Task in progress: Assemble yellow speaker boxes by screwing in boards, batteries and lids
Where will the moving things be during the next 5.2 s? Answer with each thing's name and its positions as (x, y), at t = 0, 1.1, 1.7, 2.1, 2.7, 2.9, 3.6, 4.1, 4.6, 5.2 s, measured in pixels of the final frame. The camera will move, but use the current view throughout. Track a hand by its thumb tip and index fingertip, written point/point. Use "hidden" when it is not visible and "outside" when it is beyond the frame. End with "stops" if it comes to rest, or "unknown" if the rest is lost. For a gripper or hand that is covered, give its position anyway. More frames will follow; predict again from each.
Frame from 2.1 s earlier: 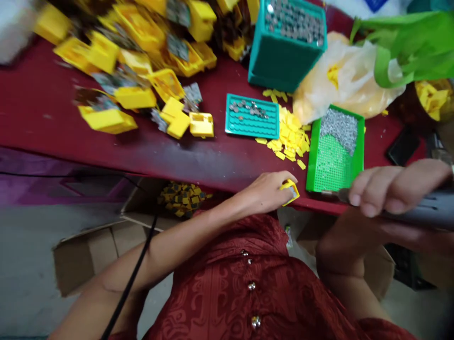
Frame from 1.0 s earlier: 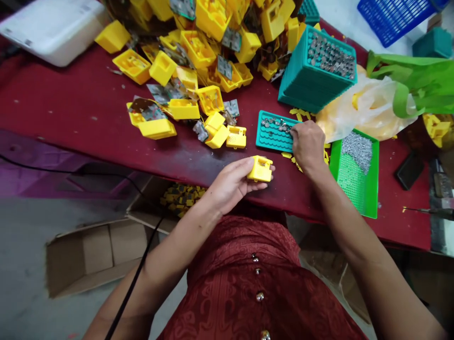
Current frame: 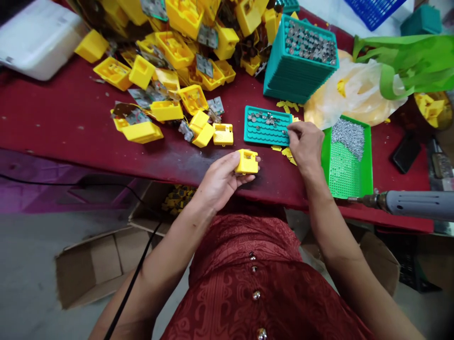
yellow speaker box: (247, 161) (246, 164) (243, 162) (245, 165) (234, 165) (233, 165) (240, 163) (249, 168) (254, 168) (253, 165)
left hand: (245, 151)/(251, 154) (247, 155)/(249, 153) (243, 155)/(246, 153) (246, 159)/(249, 153) (239, 158)/(240, 155) (238, 159)/(239, 153) (249, 166)/(244, 152) (258, 174)/(254, 157) (261, 169)/(260, 159) (264, 167)/(259, 158)
right hand: (290, 131)/(284, 128) (247, 155)/(246, 158) (246, 158)/(246, 155) (244, 161)/(253, 158) (271, 128)/(268, 129) (260, 129)/(257, 130) (243, 159)/(245, 162) (239, 168)/(261, 161) (267, 165)/(266, 169) (303, 150)/(299, 144)

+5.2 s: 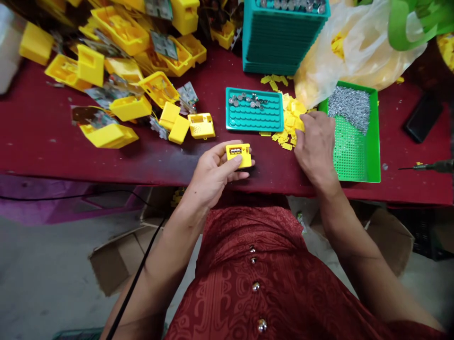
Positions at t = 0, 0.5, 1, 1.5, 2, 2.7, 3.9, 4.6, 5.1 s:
yellow speaker box: (238, 156) (252, 134) (241, 157) (240, 156) (241, 156) (244, 159) (282, 160) (286, 159) (287, 158)
grey electric screwdriver: (441, 166) (441, 166) (441, 166) (441, 166) (441, 166) (441, 166) hidden outside outside
yellow battery lid: hidden hidden (273, 142) (270, 142) (244, 153) (243, 153) (282, 155) (286, 155) (287, 154)
left hand: (249, 158)/(245, 148) (260, 133)/(259, 125) (250, 159)/(244, 145) (248, 157)/(243, 144) (249, 160)/(243, 139) (246, 151)/(247, 146) (298, 168)/(279, 148) (300, 165)/(285, 148) (301, 164)/(285, 148)
right hand: (298, 131)/(292, 124) (275, 146)/(271, 144) (269, 141)/(268, 145) (267, 143)/(268, 144) (246, 154)/(248, 151) (246, 150)/(259, 149) unknown

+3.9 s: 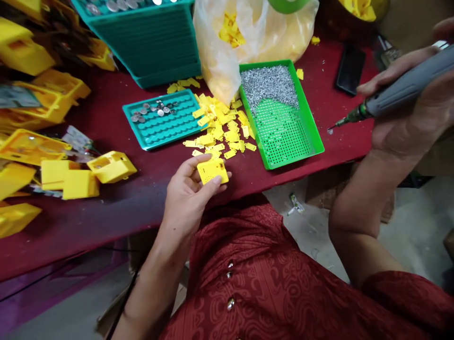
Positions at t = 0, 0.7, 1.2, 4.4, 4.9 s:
yellow speaker box: (213, 172) (222, 167) (222, 166) hidden hidden
yellow battery lid: (211, 167) (220, 163) (220, 162) hidden hidden
yellow speaker box: (57, 174) (57, 174) (57, 174) (57, 174) (40, 178)
left hand: (228, 176)/(210, 159) (235, 169)/(220, 155) (235, 168)/(221, 155) (164, 254)/(172, 251) (105, 187)/(52, 163)

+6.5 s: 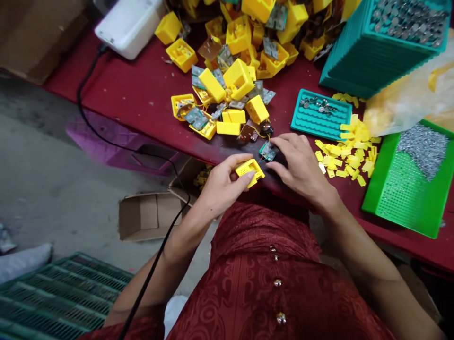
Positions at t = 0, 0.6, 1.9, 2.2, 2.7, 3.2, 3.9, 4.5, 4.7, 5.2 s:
yellow speaker box: (250, 172) (251, 167) (239, 175) (247, 176) (270, 168) (263, 151) (275, 169) (280, 161) (290, 165) (292, 184)
circuit board with wired speaker: (267, 151) (266, 149) (263, 163) (275, 169) (294, 178) (295, 160) (299, 180) (306, 158) (310, 156) (311, 160)
left hand: (256, 174)/(253, 158) (255, 170)/(255, 153) (250, 173)/(247, 157) (259, 180)/(256, 161) (279, 181)/(273, 161) (270, 138)/(264, 155) (290, 164)/(279, 174) (279, 152)/(295, 155) (288, 158)/(294, 156) (293, 171)/(308, 177)
right hand: (269, 161)/(267, 143) (264, 128)/(268, 125) (274, 147)/(269, 144) (290, 160)/(287, 150) (315, 173)/(307, 172) (314, 138)/(308, 143) (317, 175)/(310, 171) (320, 170)/(319, 171) (311, 173)/(312, 170) (317, 160)/(314, 158)

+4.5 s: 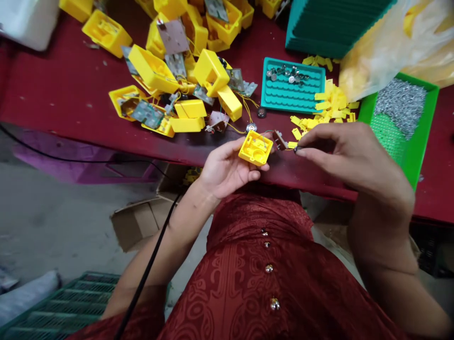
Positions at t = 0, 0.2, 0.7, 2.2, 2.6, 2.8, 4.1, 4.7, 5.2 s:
yellow speaker box: (255, 148) (266, 150) (271, 170) (238, 184) (258, 154) (261, 156) (267, 160) (264, 163) (267, 162)
circuit board with wired speaker: (279, 141) (280, 138) (283, 142) (273, 175) (275, 140) (271, 140) (279, 138) (277, 145) (276, 141)
left hand: (250, 138)/(270, 138) (261, 143)/(269, 139) (267, 157)/(286, 160) (240, 159)/(266, 179) (254, 150)/(264, 144) (260, 152)/(266, 143) (273, 164)/(274, 143) (286, 167)/(270, 149) (273, 161)/(272, 146)
right hand: (297, 150)/(297, 152) (285, 156)/(287, 152) (291, 141)/(288, 138) (285, 146)/(275, 144) (278, 151)/(275, 147) (274, 161)/(270, 157) (277, 164)/(269, 168) (308, 157)/(303, 148) (278, 165)/(271, 164)

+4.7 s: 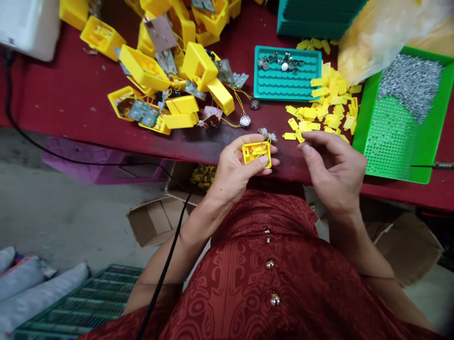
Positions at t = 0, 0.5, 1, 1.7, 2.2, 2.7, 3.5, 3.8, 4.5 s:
yellow speaker box: (257, 155) (261, 153) (264, 149) (265, 143) (265, 148) (259, 152) (247, 155) (245, 161) (251, 161)
circuit board with wired speaker: (267, 135) (267, 131) (269, 131) (272, 126) (277, 131) (274, 124) (253, 160) (250, 176) (251, 173)
left hand: (278, 157)/(263, 140) (265, 152)/(265, 137) (268, 152)/(269, 137) (270, 149)/(271, 130) unknown
right hand: (303, 146)/(297, 136) (272, 157)/(265, 156) (272, 156)/(270, 162) (281, 151)/(273, 156) (281, 150)/(271, 154) (293, 134)/(289, 136) (259, 163)/(255, 163) (267, 182)/(240, 191) (264, 171)/(243, 175)

